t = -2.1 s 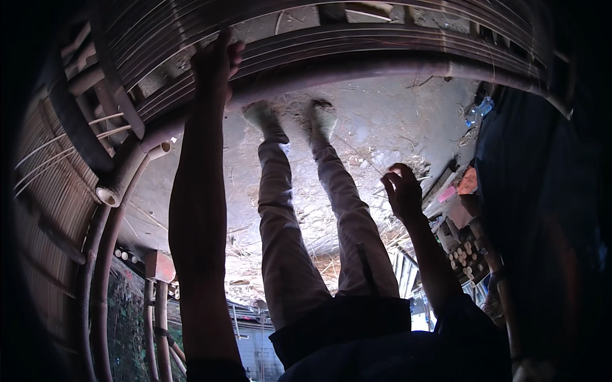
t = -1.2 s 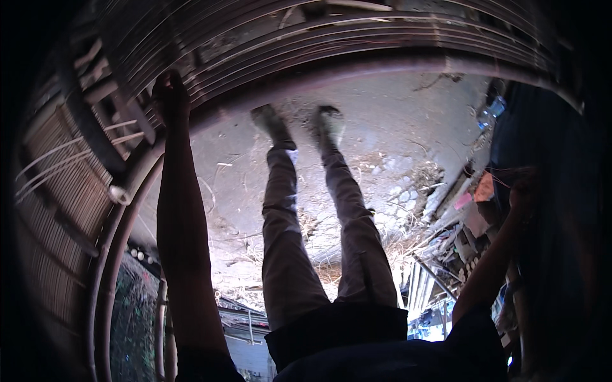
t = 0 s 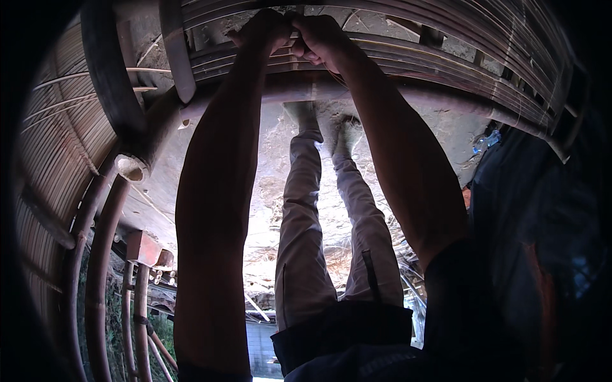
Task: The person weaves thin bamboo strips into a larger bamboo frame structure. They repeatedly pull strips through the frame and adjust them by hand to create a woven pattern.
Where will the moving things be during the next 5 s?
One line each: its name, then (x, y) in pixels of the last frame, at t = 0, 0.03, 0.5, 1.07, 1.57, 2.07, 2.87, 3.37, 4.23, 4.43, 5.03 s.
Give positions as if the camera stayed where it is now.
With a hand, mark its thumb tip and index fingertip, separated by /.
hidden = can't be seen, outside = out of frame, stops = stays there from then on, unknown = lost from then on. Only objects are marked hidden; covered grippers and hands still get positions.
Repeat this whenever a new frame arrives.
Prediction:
thin orange binding string: (327, 73) (326, 71) (314, 159) (324, 94) (328, 68) (384, 90) hidden hidden (526, 151) (497, 102) (482, 95)
left hand: (280, 24)/(278, 23) (277, 22)/(276, 21) (211, 230)/(290, 126) (276, 56)/(262, 42) (296, 31)/(286, 32) (294, 39)/(284, 39) (270, 39)/(253, 27) (469, 72)/(467, 47) (456, 56)/(437, 50) (453, 61)/(437, 54) (463, 54)/(444, 52)
right hand: (293, 22)/(292, 36) (295, 22)/(293, 36) (305, 134)/(292, 109) (450, 268)/(454, 262) (326, 71)/(346, 54) (439, 62)/(434, 55) (383, 192)/(385, 177) (452, 109)/(455, 106) (527, 132)/(527, 132) (484, 62)/(482, 65) (469, 54)/(462, 62)

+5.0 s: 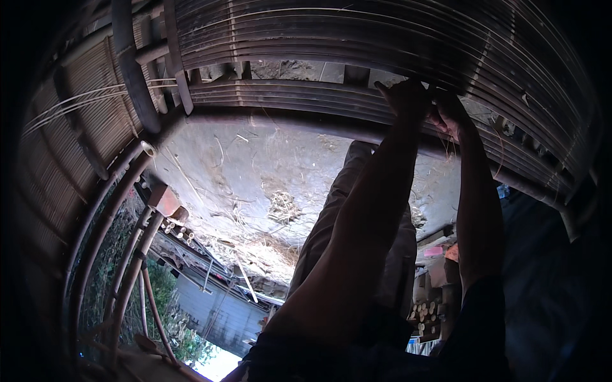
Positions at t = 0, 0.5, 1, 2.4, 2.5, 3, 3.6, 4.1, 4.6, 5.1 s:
thin orange binding string: (446, 138) (462, 164) hidden hidden hidden (380, 367) (325, 361) (371, 368) outside (353, 381)
left hand: (430, 90)/(411, 87) (400, 104)/(403, 101) (343, 314)/(341, 315) (297, 302)/(295, 295) (342, 339)/(343, 335) (363, 371)/(363, 366) (283, 359)/(285, 355) (303, 348)/(294, 348) outside/(356, 381) outside/(343, 376)
right hand: (431, 90)/(423, 99) (479, 160)/(466, 156) (402, 208)/(393, 195) (421, 302)/(420, 298) (416, 338)/(416, 330) (400, 369)/(402, 362) (374, 364)/(382, 354) (372, 372)/(377, 364) outside outside

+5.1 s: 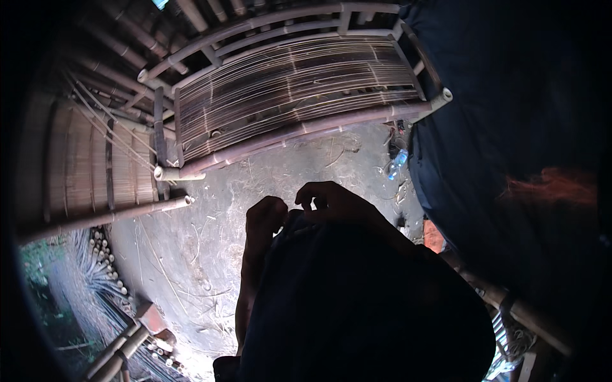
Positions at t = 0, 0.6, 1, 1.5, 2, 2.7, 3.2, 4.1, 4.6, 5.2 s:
thin orange binding string: (295, 205) (396, 151) (448, 185) (489, 220) hidden hidden (157, 302) hidden hidden hidden
left hand: (281, 205)/(284, 211) (269, 244)/(269, 243) (280, 253)/(278, 246) (288, 230)/(281, 228) (325, 257)/(315, 253) (216, 299)/(223, 294) (85, 333)/(90, 331) (181, 237)/(184, 234) (228, 189)/(228, 189) (283, 122)/(282, 119)
right hand: (309, 213)/(303, 202) (412, 141)/(389, 147) (497, 175)/(481, 155) (538, 226)/(533, 215) (337, 170)/(339, 155) (332, 187)/(328, 187) (357, 208)/(359, 213) (440, 264)/(449, 267) (362, 193)/(369, 189) (291, 130)/(295, 131)

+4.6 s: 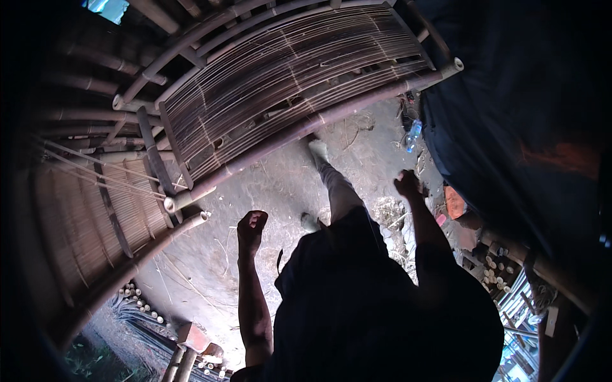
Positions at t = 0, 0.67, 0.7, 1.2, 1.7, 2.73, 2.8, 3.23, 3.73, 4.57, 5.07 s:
thin orange binding string: hidden hidden hidden (314, 94) (324, 108) hidden hidden hidden (359, 99) (349, 111) hidden
left hand: (265, 215)/(264, 215) (293, 118)/(290, 115) (292, 118)/(290, 116) (295, 118)/(294, 123) (294, 117)/(294, 120) (324, 98)/(323, 100) (325, 99)/(323, 99) (329, 94)/(324, 101) (320, 103)/(314, 110) (329, 101)/(322, 105) (306, 86)/(309, 85)
right hand: (394, 181)/(399, 176) (306, 127)/(310, 127) (306, 131)/(310, 133) (331, 64)/(323, 63) (321, 112)/(326, 117) (405, 141)/(405, 142) (428, 152)/(428, 154) (448, 129)/(450, 128) (469, 105)/(470, 103) (326, 92)/(326, 99) (352, 78)/(344, 82)

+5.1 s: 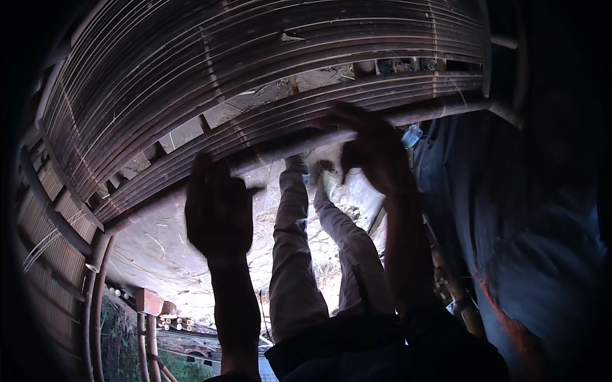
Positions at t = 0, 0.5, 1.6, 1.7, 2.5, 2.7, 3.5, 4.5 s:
thin orange binding string: hidden hidden hidden hidden hidden hidden (320, 109) (327, 134)
left hand: (208, 183)/(224, 150) (255, 118)/(245, 105) (293, 107)/(284, 100) (292, 108)/(283, 101) (291, 103)/(279, 89) (296, 98)/(285, 77) (297, 107)/(283, 91) (293, 104)/(284, 83)
right hand: (359, 146)/(332, 137) (417, 276)/(421, 269) (397, 280)/(399, 278) (401, 288)/(402, 287) (393, 278)/(394, 277) (378, 226)/(385, 217) (325, 84)/(321, 81) (335, 123)/(326, 115)

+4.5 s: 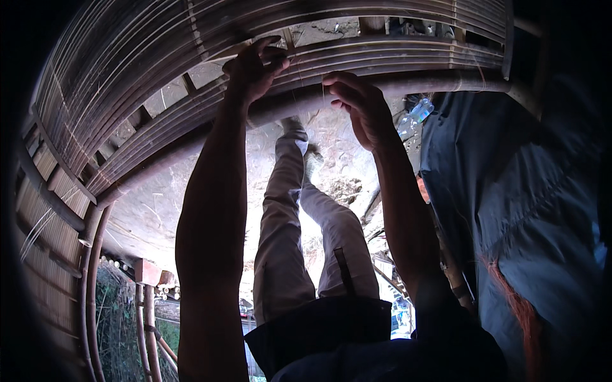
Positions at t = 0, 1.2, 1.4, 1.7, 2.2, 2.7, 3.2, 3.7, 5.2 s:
thin orange binding string: (323, 94) (343, 113) (335, 118) (337, 118) (339, 117) (340, 117) (342, 97) (372, 82) hidden
left hand: (288, 62)/(278, 41) (330, 94)/(320, 84) (350, 159)/(347, 138) (346, 307)/(353, 306) (308, 123)/(287, 108) (362, 165)/(357, 160) (276, 60)/(269, 62) (288, 58)/(281, 59) (238, 93)/(220, 80)
right hand: (333, 80)/(323, 72) (357, 269)/(344, 243) (395, 283)/(373, 258) (454, 288)/(442, 283) (385, 296)/(390, 296) (356, 180)/(338, 167) (377, 129)/(371, 129) (420, 76)/(424, 73) (444, 232)/(449, 222)

